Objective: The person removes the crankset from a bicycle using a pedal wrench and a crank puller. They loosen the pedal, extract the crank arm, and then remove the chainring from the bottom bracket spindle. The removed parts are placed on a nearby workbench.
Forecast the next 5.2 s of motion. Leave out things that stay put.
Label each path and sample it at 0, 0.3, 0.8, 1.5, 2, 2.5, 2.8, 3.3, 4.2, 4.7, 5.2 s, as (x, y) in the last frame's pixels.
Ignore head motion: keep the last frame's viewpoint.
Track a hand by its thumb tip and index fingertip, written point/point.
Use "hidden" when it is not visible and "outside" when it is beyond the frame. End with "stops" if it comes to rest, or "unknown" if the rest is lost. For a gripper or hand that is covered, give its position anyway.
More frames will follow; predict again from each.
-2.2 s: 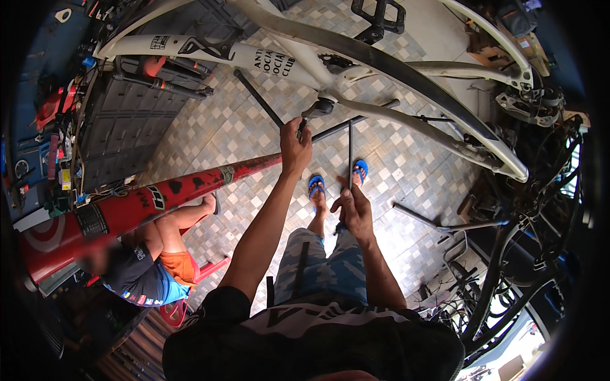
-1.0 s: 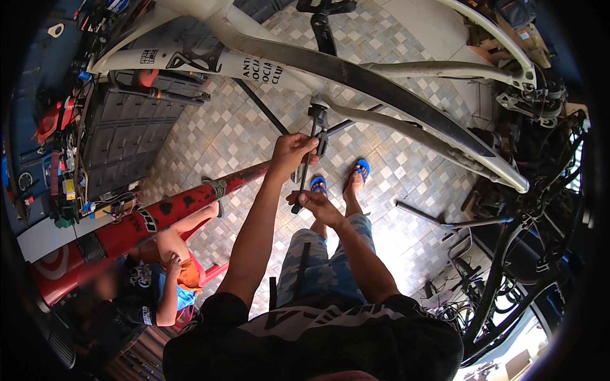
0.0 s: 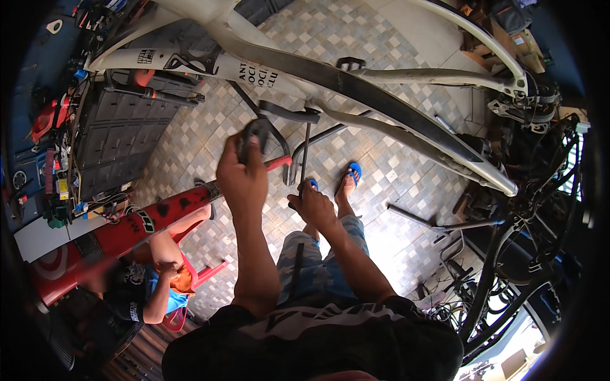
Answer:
black crank arm with pedal: (267, 119) (357, 149) (352, 151) (336, 151) (340, 150) (344, 147) (339, 146) (336, 145) (330, 146) (324, 145) (315, 144)
crank with chainring, spindle and pedal: (349, 65) (299, 47) (298, 51) (308, 55) (314, 63) (319, 70) stops
T-handle hex wrench: (305, 162) (307, 162) (304, 152) (300, 140) (307, 143) (305, 156) (306, 149) (308, 140) (309, 137) (312, 131) (299, 202)
left hand: (262, 139)/(257, 133) (364, 171)/(355, 160) (355, 165)/(354, 164) (333, 158)/(336, 158) (342, 163)/(345, 159) (351, 166)/(350, 165) (344, 161)/(346, 161) (337, 158)/(341, 158) (332, 159)/(334, 158) (325, 156)/(328, 154) (306, 155)/(313, 150)
right hand: (292, 197)/(304, 191) (298, 191)/(299, 181) (298, 187)/(301, 171) (315, 177)/(312, 159) (308, 184)/(309, 162) (316, 180)/(315, 159) (308, 185)/(308, 163) (321, 175)/(317, 155) (320, 179)/(315, 156) (311, 176)/(314, 156) (307, 176)/(306, 157)

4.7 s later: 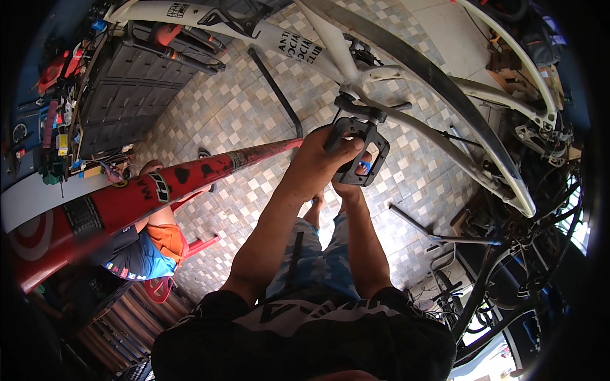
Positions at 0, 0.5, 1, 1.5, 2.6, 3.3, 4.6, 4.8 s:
black crank arm with pedal: (362, 132) (352, 130) (344, 125) (317, 168) (327, 187) (316, 184) (309, 182) (304, 185)
T-handle hex wrench: (336, 117) (313, 187) (301, 186) (297, 213) (335, 176) (371, 170) (376, 174) (381, 173)
metal spacer ring: hidden hidden hidden hidden hidden hidden (356, 165) (369, 167)
left hand: (362, 144)/(363, 142) (342, 139)/(347, 135) (336, 134)/(339, 123) (314, 190)/(311, 165) (326, 174)/(323, 177) (319, 180)/(312, 181) (319, 178)/(314, 176) (322, 182)/(321, 180)
right hand: (328, 163)/(333, 143) (326, 162)/(328, 142) (310, 162)/(313, 145) (302, 189)/(302, 177) (324, 192)/(327, 185) (344, 181)/(353, 175) (358, 175)/(355, 157) (379, 175)/(359, 159)

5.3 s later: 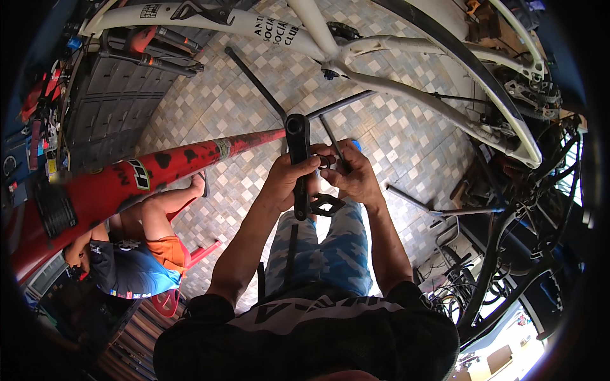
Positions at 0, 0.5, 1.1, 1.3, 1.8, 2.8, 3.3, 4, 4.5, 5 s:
black crank arm with pedal: (300, 164) (302, 158) (319, 165) (318, 174) (314, 178) (317, 179) (320, 178) (320, 180) (323, 163) (320, 127)
crank with chainring, spindle and pedal: (343, 31) (343, 31) (343, 39) (342, 32) (343, 34) (347, 36) (346, 36) (353, 33) (356, 35) (346, 29)
T-handle hex wrench: (333, 143) (348, 137) hidden hidden hidden hidden hidden hidden hidden hidden
metal spacer ring: (326, 162) (323, 153) (333, 149) (329, 158) (325, 163) (327, 163) (331, 162) (330, 164) hidden hidden
left hand: (316, 159)/(326, 151) (314, 149)/(321, 142) (321, 151)/(327, 145) (319, 159)/(325, 153) (315, 164)/(320, 158) (319, 166)/(322, 159) (321, 163)/(328, 161) (322, 166)/(328, 162) (327, 147)/(329, 146) (328, 112)/(326, 114)
right hand: (322, 175)/(322, 153) (351, 153)/(348, 145) (351, 55)/(352, 35) (346, 61)/(345, 42) (344, 64)/(342, 49) (345, 58)/(343, 47) (347, 56)/(344, 46) (356, 54)/(354, 46) (366, 37)/(363, 41) (344, 33)/(343, 48)

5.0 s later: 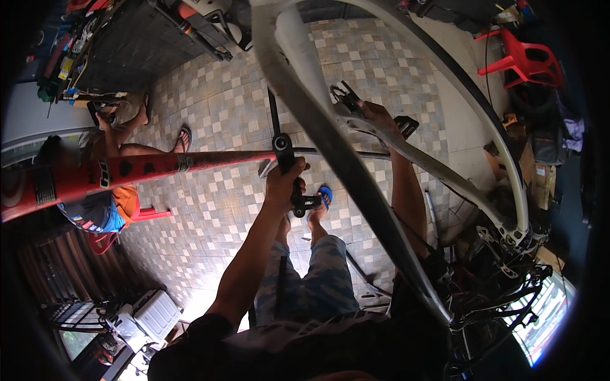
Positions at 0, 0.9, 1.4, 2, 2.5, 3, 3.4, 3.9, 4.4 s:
black crank arm with pedal: (290, 174) (249, 199) (317, 229) (298, 222) (258, 225) (268, 241) (259, 250) (268, 280) (265, 300)
crank with chainring, spindle and pedal: (355, 103) (352, 104) (348, 103) (360, 98) (377, 84) (443, 166) (444, 240) (439, 340) outside
T-handle hex wrench: hidden (348, 84) (345, 84) (358, 75) hidden hidden hidden hidden outside
metal spacer ring: hidden (272, 193) (284, 199) (302, 207) (264, 223) hidden hidden hidden hidden
left hand: (302, 165)/(302, 164) (260, 195)/(271, 176) (277, 174)/(331, 161) (270, 190)/(315, 181) (243, 213)/(270, 209) (264, 217)/(281, 214) (270, 245)/(276, 241) (279, 281)/(288, 272) (277, 304)/(288, 293)
right hand: (360, 100)/(354, 112) (343, 90)/(343, 101) (342, 90)/(340, 98) (354, 78)/(353, 81) (382, 68)/(379, 67) (459, 170)/(450, 155) (458, 248)/(453, 234) (460, 345)/(459, 340) outside

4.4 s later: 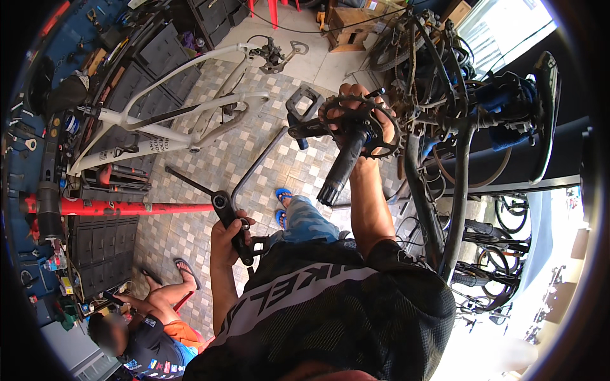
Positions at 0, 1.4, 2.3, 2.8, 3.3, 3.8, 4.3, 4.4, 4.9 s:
black crank arm with pedal: (234, 229) (225, 229) (250, 196) (254, 171) (251, 172) (242, 173) (201, 189) (194, 194) (196, 196)
crank with chainring, spindle and pedal: (355, 127) (320, 134) (306, 122) (292, 135) (281, 141) (270, 149) (294, 136) (311, 130) (351, 113)
T-handle hex wrench: (376, 94) (340, 98) (301, 161) (316, 98) (303, 104) (292, 112) (289, 169) (295, 164) (317, 151)
metal spacer ring: hidden hidden hidden hidden hidden hidden (194, 156) (179, 163) (182, 168)
left hand: (237, 221)/(242, 213) (228, 223)/(227, 212) (274, 188)/(265, 192) (292, 163)/(276, 156) (280, 162)/(272, 154) (266, 162)/(264, 161) (185, 169)/(201, 158) (167, 176)/(191, 158) (167, 181)/(195, 165)
right hand: (384, 101)/(359, 102) (332, 106)/(317, 114) (326, 92)/(311, 104) (315, 101)/(298, 125) (297, 108)/(285, 132) (282, 117)/(279, 138) (313, 100)/(301, 116) (334, 99)/(317, 103) (370, 103)/(363, 82)

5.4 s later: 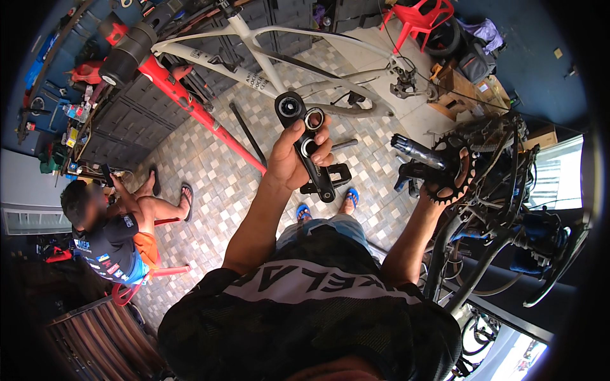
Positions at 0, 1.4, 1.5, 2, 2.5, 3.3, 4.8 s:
black crank arm with pedal: (306, 150) (317, 131) (328, 129) (332, 127) (339, 127) (327, 148) (333, 149)
crank with chainring, spindle and pedal: (444, 169) (392, 159) (390, 157) (382, 155) (380, 154) (396, 152) (397, 154)
T-handle hex wrench: (401, 183) (367, 195) (358, 196) (342, 194) (329, 193) hidden (352, 191)
metal spacer ring: (310, 148) (335, 121) hidden hidden hidden hidden hidden
metal spacer ring: (315, 118) (344, 108) (358, 109) (366, 108) (371, 109) (341, 115) (358, 136)
left hand: (294, 120)/(323, 120) (352, 122)/(339, 107) (364, 126)/(348, 107) (370, 123)/(350, 101) (378, 123)/(355, 98) (333, 113)/(342, 101) (357, 150)/(355, 122)
right hand: (463, 166)/(461, 151) (421, 142)/(401, 154) (416, 142)/(396, 148) (406, 144)/(388, 145) (406, 146)/(388, 135) (421, 146)/(399, 136) (404, 139)/(399, 145)

